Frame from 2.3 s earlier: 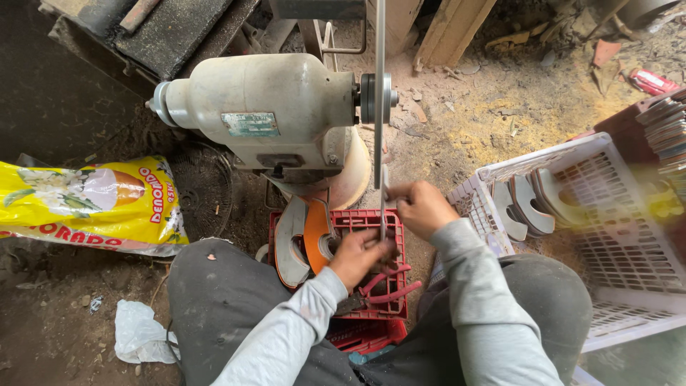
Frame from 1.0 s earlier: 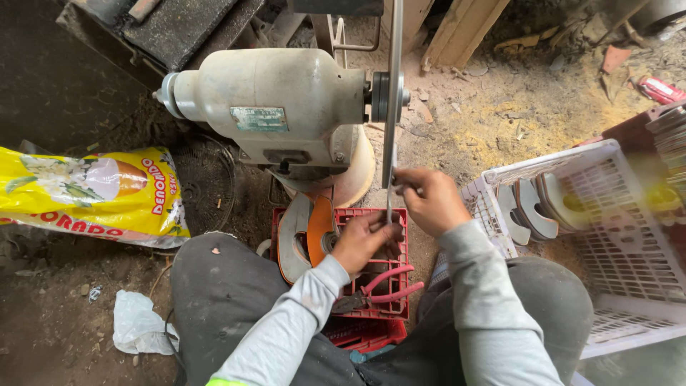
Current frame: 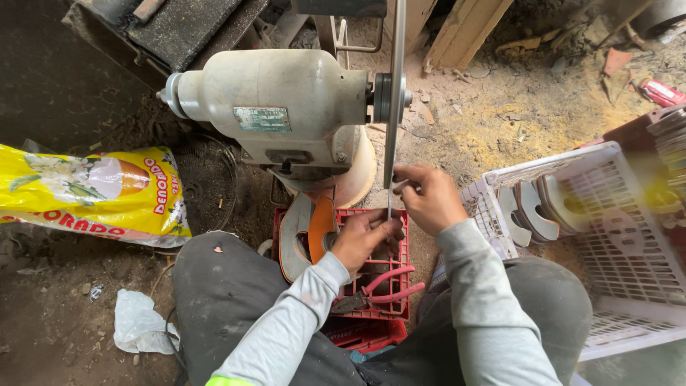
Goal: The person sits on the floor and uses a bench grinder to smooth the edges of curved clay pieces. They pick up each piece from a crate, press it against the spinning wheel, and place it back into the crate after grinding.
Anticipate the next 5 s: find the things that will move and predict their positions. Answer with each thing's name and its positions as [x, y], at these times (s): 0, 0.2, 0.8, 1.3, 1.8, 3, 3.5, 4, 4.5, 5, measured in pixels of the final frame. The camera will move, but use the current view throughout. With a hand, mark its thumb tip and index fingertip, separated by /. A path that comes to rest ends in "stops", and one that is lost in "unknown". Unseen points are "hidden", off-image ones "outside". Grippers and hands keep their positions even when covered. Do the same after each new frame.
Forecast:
grey curved clay piece: [390, 195] [388, 192] [401, 198] [389, 196] [418, 241] [391, 196] [411, 204] [389, 171] [400, 213] [398, 171]
left hand: [395, 224]/[402, 224] [392, 214]/[400, 213] [401, 246]/[398, 227] [394, 224]/[400, 224] [388, 258]/[391, 223] [400, 236]/[402, 220] [401, 256]/[394, 224] [397, 211]/[401, 202] [397, 264]/[385, 233] [404, 213]/[407, 204]
right hand: [411, 186]/[397, 170] [409, 178]/[393, 161] [427, 198]/[408, 194] [412, 190]/[396, 176] [422, 238]/[414, 229] [413, 195]/[395, 167] [425, 202]/[410, 184] [405, 175]/[392, 143] [421, 218]/[397, 204] [413, 180]/[400, 148]

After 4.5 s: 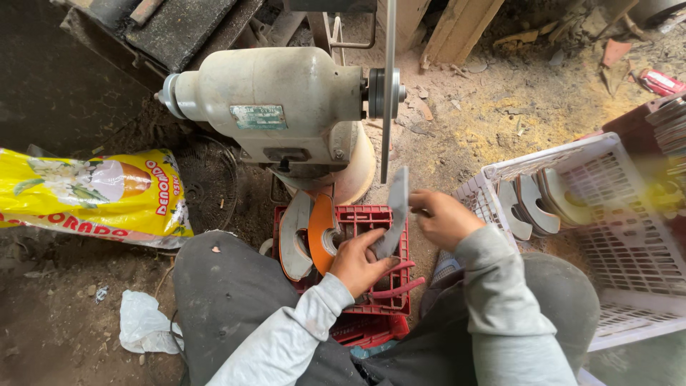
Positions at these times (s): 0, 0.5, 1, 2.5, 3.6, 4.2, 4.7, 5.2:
grey curved clay piece: [398, 209] [397, 164] [388, 195] [403, 179] [382, 221] [380, 234] stops
orange curved clay piece: [317, 227] [317, 227] [317, 227] [317, 227] [317, 227] [313, 229] [315, 228] [382, 262]
left hand: [396, 261]/[384, 230] [402, 210]/[405, 201] [396, 241]/[397, 236] [400, 226]/[407, 214] [355, 253]/[342, 234] [310, 214]/[304, 204] [317, 212]/[311, 204] [358, 260]/[405, 279]
right hand: [419, 214]/[395, 201] [410, 176]/[396, 145] [406, 208]/[389, 170] [414, 175]/[401, 153] [395, 212]/[381, 201] [324, 290]/[329, 262] [334, 280]/[328, 253] [420, 224]/[409, 228]

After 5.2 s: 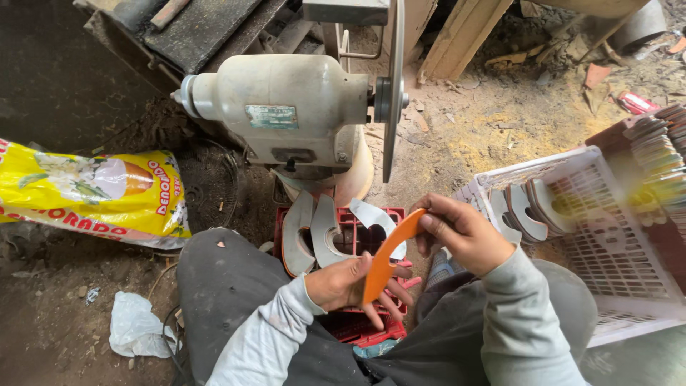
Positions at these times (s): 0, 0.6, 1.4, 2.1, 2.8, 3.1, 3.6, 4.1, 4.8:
orange curved clay piece: [388, 249] [396, 178] [408, 200] [396, 181] [396, 173] [392, 187] [391, 171] [407, 190] [396, 171]
left hand: [364, 249]/[406, 271] [405, 218]/[406, 212] [401, 243]/[389, 213] [404, 222]/[403, 210] [404, 218]/[402, 208] [401, 230]/[401, 213] [399, 209]/[400, 208] [399, 235]/[391, 206] [399, 211]/[403, 210]
right hand: [422, 218]/[411, 222] [406, 174]/[397, 157] [427, 188]/[415, 178] [410, 176]/[396, 151] [408, 173]/[396, 152] [411, 186]/[394, 164] [404, 175]/[392, 150] [418, 185]/[409, 172] [408, 181]/[395, 154]

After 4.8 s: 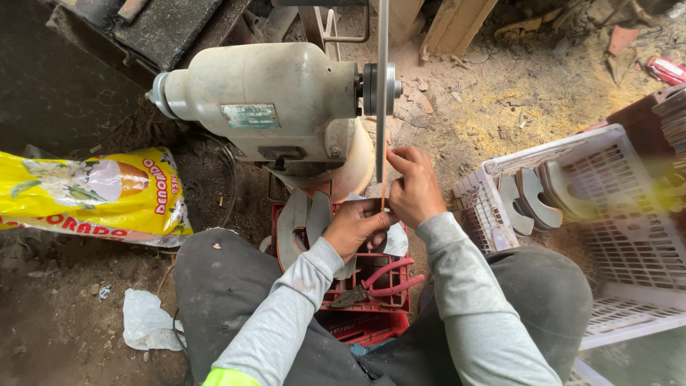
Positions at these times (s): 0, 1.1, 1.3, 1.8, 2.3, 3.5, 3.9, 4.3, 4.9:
orange curved clay piece: [385, 177] [386, 168] [387, 184] [414, 228] [392, 181] [387, 176] [385, 206] [388, 184] [390, 214]
left hand: [394, 216]/[399, 214] [394, 204]/[395, 211] [397, 227]/[398, 226] [405, 270]/[379, 246] [406, 230]/[403, 209] [402, 213]/[406, 202] [401, 248]/[386, 215] [403, 214]/[405, 204] [403, 262]/[379, 229]
right hand: [403, 181]/[388, 152] [402, 179]/[390, 143] [402, 199]/[390, 160] [422, 232]/[417, 210] [407, 174]/[395, 161] [406, 169]/[390, 149] [414, 204]/[392, 192] [406, 176]/[393, 159] [415, 214]/[400, 208]

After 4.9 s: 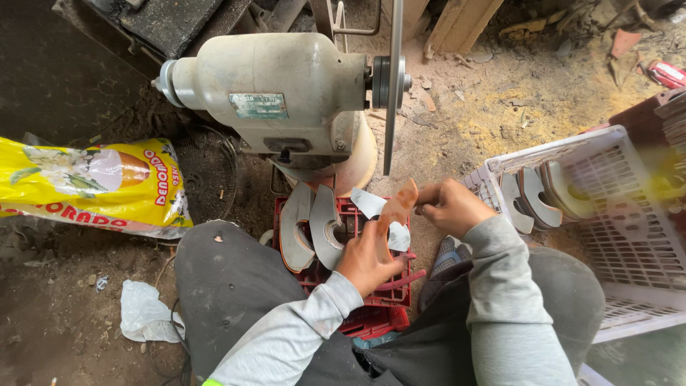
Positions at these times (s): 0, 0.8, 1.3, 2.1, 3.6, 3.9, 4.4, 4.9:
orange curved clay piece: [396, 208] [408, 208] [404, 188] [404, 198] [390, 173] [390, 201] [397, 170] [394, 164]
left hand: [408, 255]/[385, 223] [408, 253]/[412, 232] [408, 237]/[403, 212] [391, 241]/[385, 210] [394, 221]/[398, 208] [395, 253]/[399, 230] [402, 221]/[404, 203] [398, 203]/[403, 198]
right hand: [421, 208]/[406, 202] [416, 193]/[406, 185] [410, 173]/[406, 169] [430, 197]/[409, 188] [403, 181]/[390, 144] [409, 211]/[391, 177] [416, 181]/[403, 156] [411, 175]/[397, 141]

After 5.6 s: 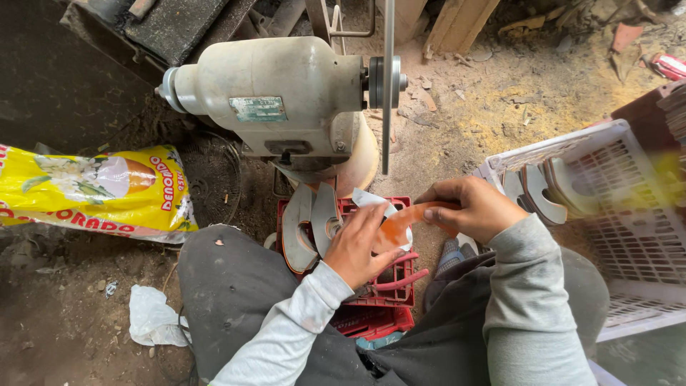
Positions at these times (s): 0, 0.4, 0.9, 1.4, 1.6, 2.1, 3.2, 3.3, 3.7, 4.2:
orange curved clay piece: [416, 213] [397, 165] [387, 183] [390, 180] [387, 180] [393, 187] [397, 194] [395, 192] [387, 181] [422, 223]
left hand: [397, 249]/[382, 206] [400, 210]/[406, 201] [391, 220]/[400, 215] [392, 209]/[402, 205] [389, 210]/[401, 206] [398, 239]/[395, 220] [389, 241]/[370, 207] [390, 239]/[371, 206] [392, 210]/[402, 206] [389, 238]/[395, 204]
right hand: [427, 214]/[421, 206] [416, 167]/[403, 149] [412, 186]/[390, 165] [409, 173]/[393, 156] [409, 174]/[391, 155] [429, 189]/[407, 183] [451, 193]/[435, 198] [449, 191]/[431, 192] [413, 171]/[393, 153] [420, 219]/[409, 210]

